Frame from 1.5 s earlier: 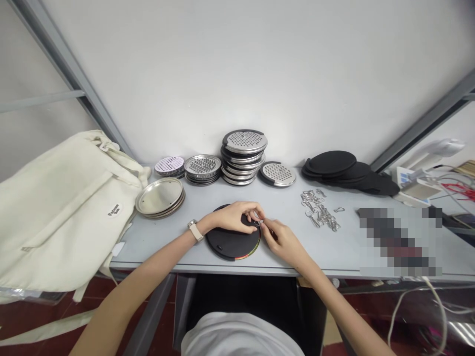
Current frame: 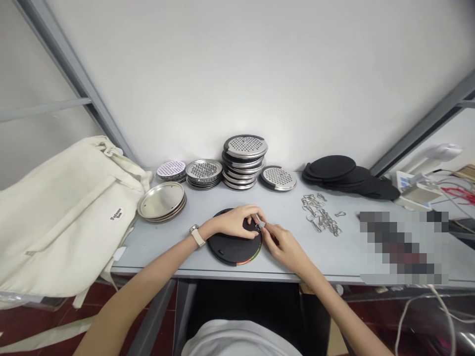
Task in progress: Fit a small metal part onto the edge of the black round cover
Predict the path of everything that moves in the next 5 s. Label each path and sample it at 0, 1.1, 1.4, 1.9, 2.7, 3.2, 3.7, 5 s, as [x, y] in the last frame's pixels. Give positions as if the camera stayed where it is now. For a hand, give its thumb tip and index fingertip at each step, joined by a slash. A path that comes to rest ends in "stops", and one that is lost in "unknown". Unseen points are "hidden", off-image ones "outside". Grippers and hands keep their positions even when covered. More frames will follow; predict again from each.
left hand: [254, 234]/[265, 223] [254, 234]/[264, 223] [255, 233]/[265, 223] [256, 234]/[267, 223] [256, 234]/[266, 224] [258, 233]/[266, 225] [257, 234]/[266, 225] [257, 233]/[258, 233]

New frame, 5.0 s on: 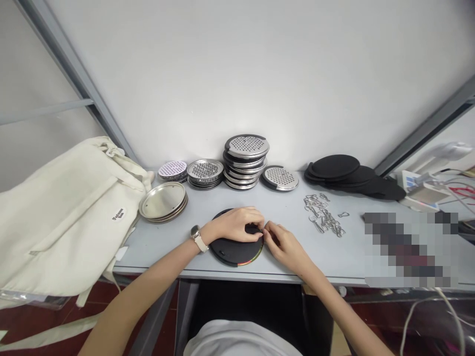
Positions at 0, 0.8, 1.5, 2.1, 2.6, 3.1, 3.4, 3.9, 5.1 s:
left hand: [259, 234]/[259, 233] [259, 235]/[262, 231] [261, 237]/[268, 222] stops

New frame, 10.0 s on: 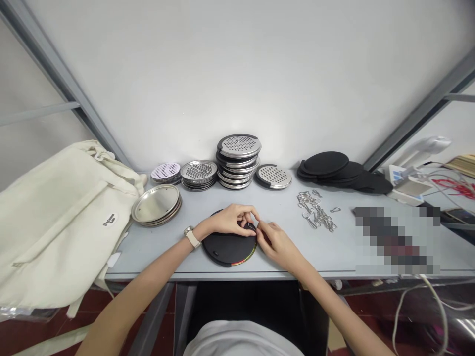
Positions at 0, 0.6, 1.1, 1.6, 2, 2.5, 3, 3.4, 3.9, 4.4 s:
left hand: [254, 235]/[260, 223] [254, 235]/[261, 222] [253, 235]/[260, 222] [254, 235]/[259, 222] [254, 234]/[260, 222] [254, 235]/[260, 221] [254, 234]/[260, 221] [253, 234]/[260, 222] [255, 235]/[260, 220] [252, 225]/[255, 224]

